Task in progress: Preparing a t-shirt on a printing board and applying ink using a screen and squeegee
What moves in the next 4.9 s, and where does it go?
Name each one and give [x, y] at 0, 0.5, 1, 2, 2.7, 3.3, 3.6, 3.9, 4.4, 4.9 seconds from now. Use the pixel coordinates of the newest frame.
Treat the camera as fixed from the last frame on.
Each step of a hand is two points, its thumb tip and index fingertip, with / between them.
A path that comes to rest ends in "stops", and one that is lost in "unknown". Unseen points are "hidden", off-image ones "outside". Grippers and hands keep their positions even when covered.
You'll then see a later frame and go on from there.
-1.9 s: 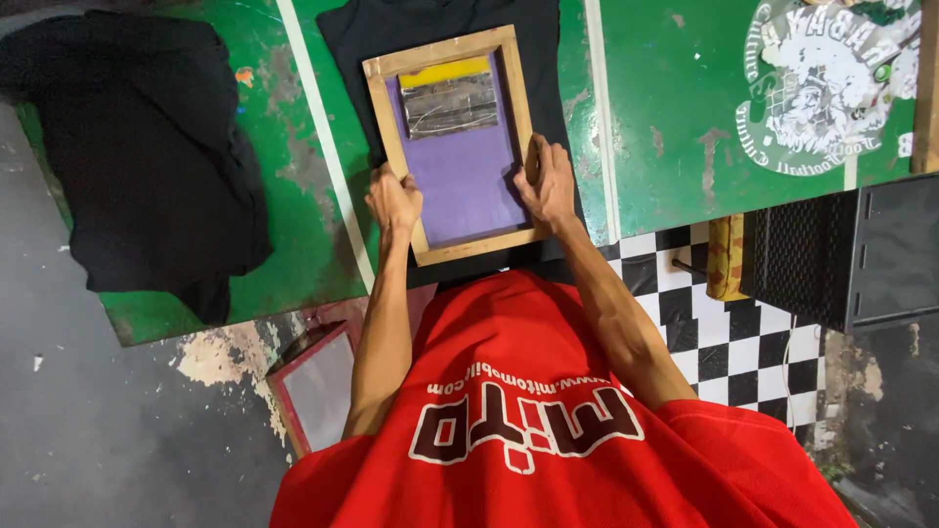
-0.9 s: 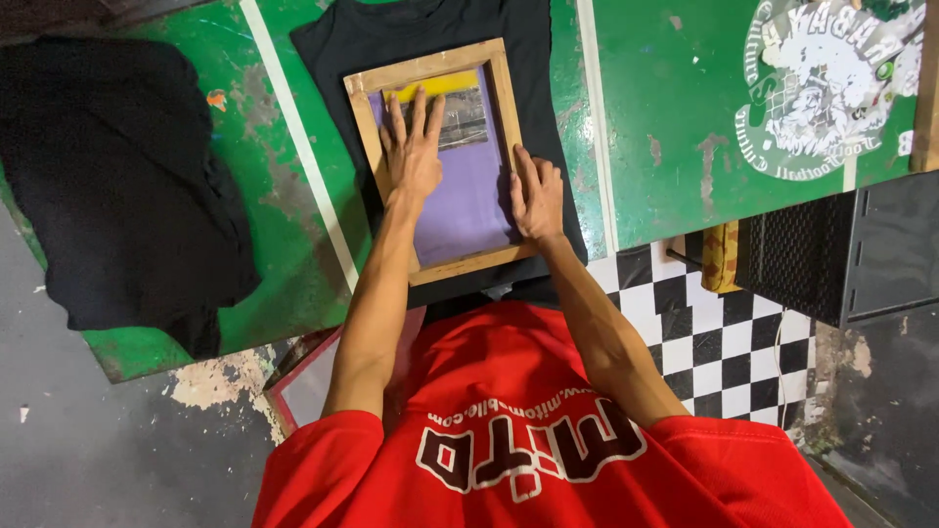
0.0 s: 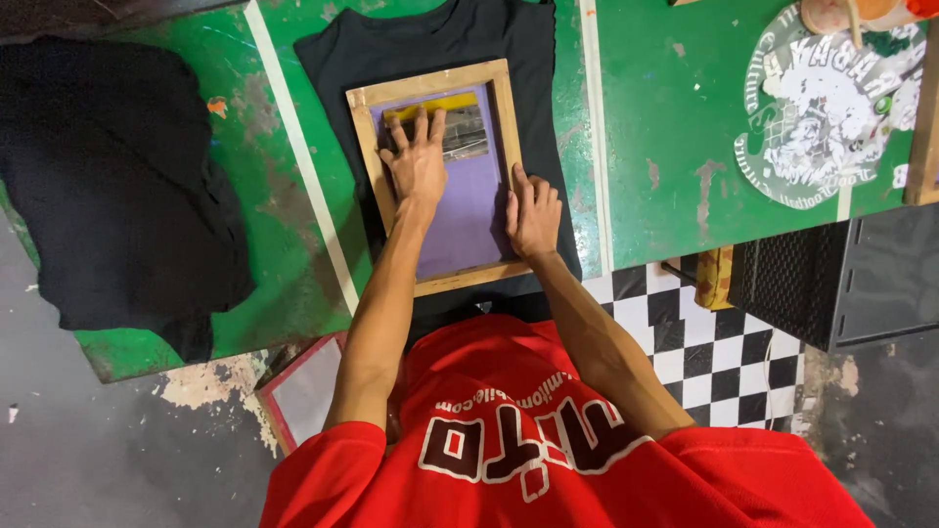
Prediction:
squeegee with yellow blade and gray handle: [436, 129] [439, 132] [455, 245] [460, 255] [434, 133] [448, 225] [437, 128] [444, 172] [443, 180] [440, 197]
left hand: [428, 159]/[442, 111] [430, 164]/[443, 120] [446, 268]/[455, 221] [450, 268]/[462, 228] [428, 162]/[440, 117] [449, 252]/[455, 202] [432, 156]/[440, 111] [437, 195]/[447, 154] [444, 214]/[450, 167] [437, 212]/[449, 173]

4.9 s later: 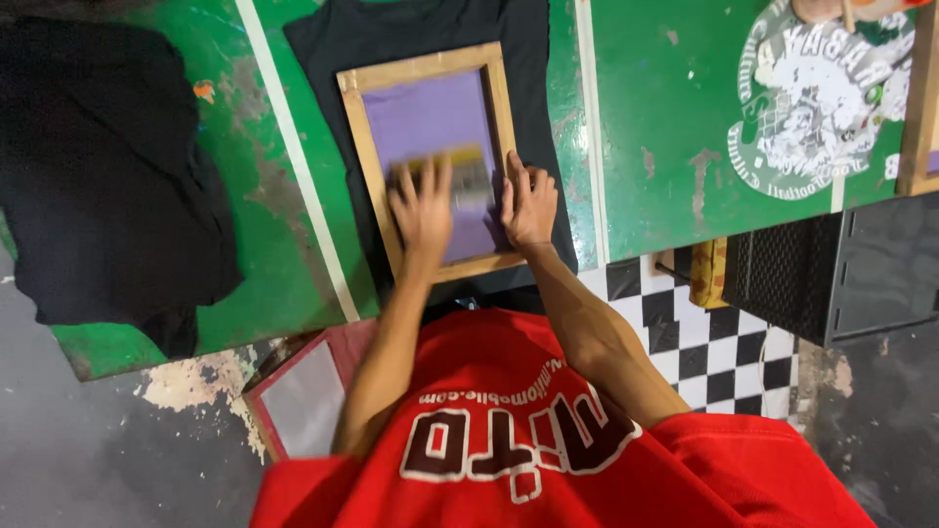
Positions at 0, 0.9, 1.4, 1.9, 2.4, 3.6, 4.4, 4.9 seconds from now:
squeegee with yellow blade and gray handle: [439, 182] [439, 137] [439, 114] [439, 114] [439, 114] [439, 114] [440, 112] [439, 125]
left hand: [436, 200]/[448, 159] [428, 181]/[445, 122] [464, 285]/[443, 267] [440, 279]/[432, 263] [435, 284]/[431, 261] [454, 240]/[446, 215] [436, 139]/[446, 92] [438, 158]/[448, 113]
right hand: [507, 182]/[512, 154] [510, 193]/[516, 165] [516, 185]/[519, 157] [508, 269]/[517, 245] [514, 270]/[525, 244] [496, 231]/[517, 185] [514, 171]/[519, 143] [509, 177]/[515, 149]

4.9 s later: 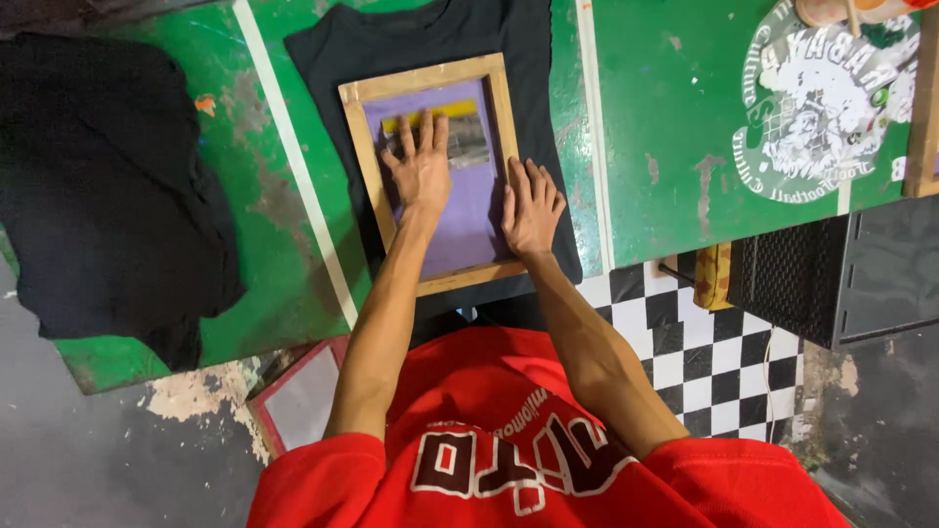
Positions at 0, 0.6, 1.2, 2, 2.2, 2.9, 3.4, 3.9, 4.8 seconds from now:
squeegee with yellow blade and gray handle: [434, 139] [441, 168] [455, 258] [431, 150] [450, 247] [424, 139] [443, 225] [428, 168] [436, 139]
left hand: [434, 171]/[443, 127] [441, 198]/[448, 147] [451, 266]/[458, 231] [431, 183]/[438, 136] [447, 261]/[454, 219] [426, 174]/[432, 122] [450, 257]/[447, 199] [432, 195]/[434, 151] [431, 175]/[441, 115]

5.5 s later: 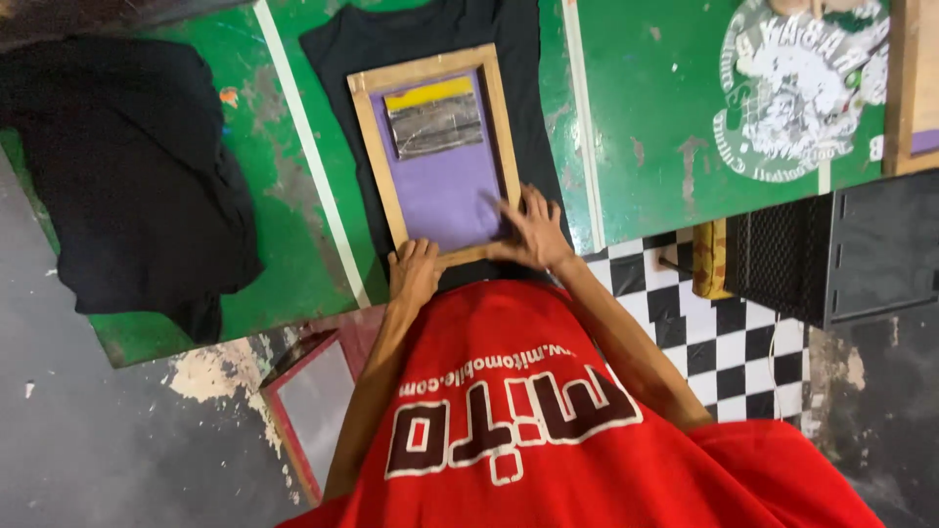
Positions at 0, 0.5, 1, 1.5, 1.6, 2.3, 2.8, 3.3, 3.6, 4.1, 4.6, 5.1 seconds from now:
squeegee with yellow blade and gray handle: [433, 117] [433, 117] [433, 117] [433, 117] [433, 117] [442, 96] [437, 103] [460, 221] [447, 169] [454, 183] [439, 151] [453, 217]
left hand: [442, 269]/[434, 249] [441, 274]/[431, 256] [437, 274]/[428, 252] [442, 275]/[438, 260] [444, 277]/[440, 260] [439, 159]/[451, 107] [438, 161]/[443, 99] [463, 254]/[468, 204] [454, 218]/[456, 162] [453, 211]/[457, 168] [444, 188]/[449, 141] [449, 233]/[458, 196]
right hand: [486, 242]/[496, 189] [515, 257]/[521, 232] [509, 258]/[521, 233] [508, 263]/[516, 239] [510, 264]/[517, 240] [515, 177]/[516, 150] [510, 177]/[511, 151] [513, 177]/[515, 152] [512, 175]/[514, 148] [510, 180]/[512, 153] stops

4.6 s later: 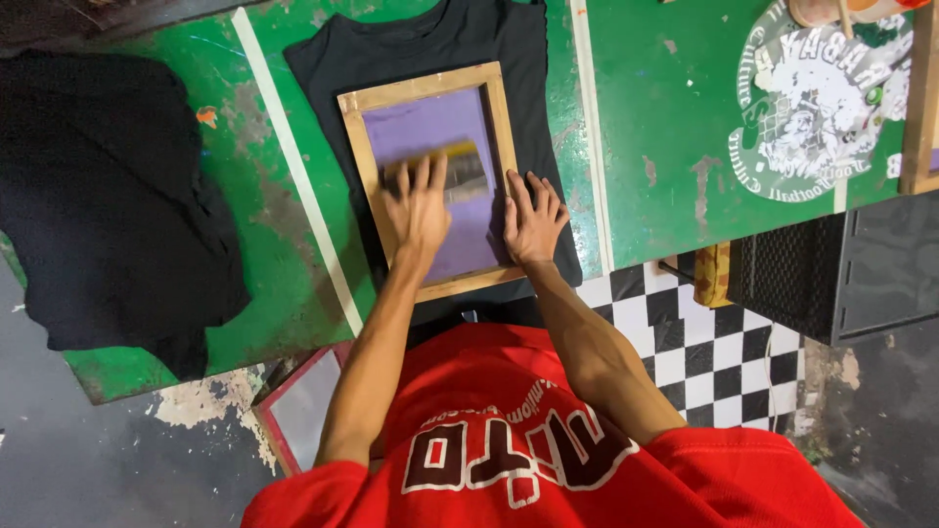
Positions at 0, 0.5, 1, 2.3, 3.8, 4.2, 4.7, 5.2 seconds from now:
squeegee with yellow blade and gray handle: [434, 176] [449, 245] [433, 155] [437, 186] [420, 154] stops
left hand: [438, 204]/[443, 157] [443, 251]/[452, 215] [435, 187]/[440, 138] [433, 206]/[442, 168] [442, 292]/[424, 271] [432, 300]/[420, 288] [426, 303]/[416, 279] [431, 296]/[424, 280]
right hand: [507, 197]/[510, 170] [506, 199]/[507, 173] [507, 199]/[509, 173] [506, 204]/[507, 179] [488, 286]/[491, 237] [507, 283]/[510, 259] stops

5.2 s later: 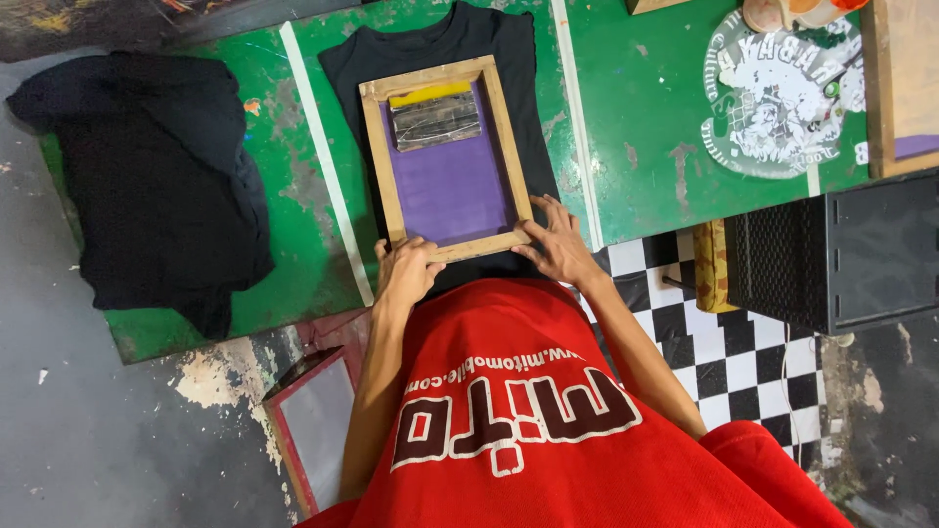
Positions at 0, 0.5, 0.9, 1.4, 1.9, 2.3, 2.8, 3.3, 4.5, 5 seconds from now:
squeegee with yellow blade and gray handle: [434, 116] [434, 116] [454, 103] [448, 106] [469, 211] [450, 111] [466, 211] [448, 105] [458, 148] [457, 141]
left hand: [444, 264]/[437, 251] [456, 254]/[449, 243] [450, 166]/[460, 112] [450, 158]/[455, 107] [468, 250]/[472, 207] [451, 160]/[455, 117] [464, 250]/[470, 208] [449, 152]/[452, 105] [453, 193]/[460, 152] [454, 192]/[462, 144]
right hand: [513, 250]/[517, 229] [510, 258]/[511, 222] [514, 182]/[515, 159] [514, 181]/[512, 158] [516, 181]/[511, 158] [517, 181]/[512, 157] [514, 177]/[509, 154] [520, 175]/[519, 150] [520, 188]/[514, 159] [523, 184]/[515, 155]

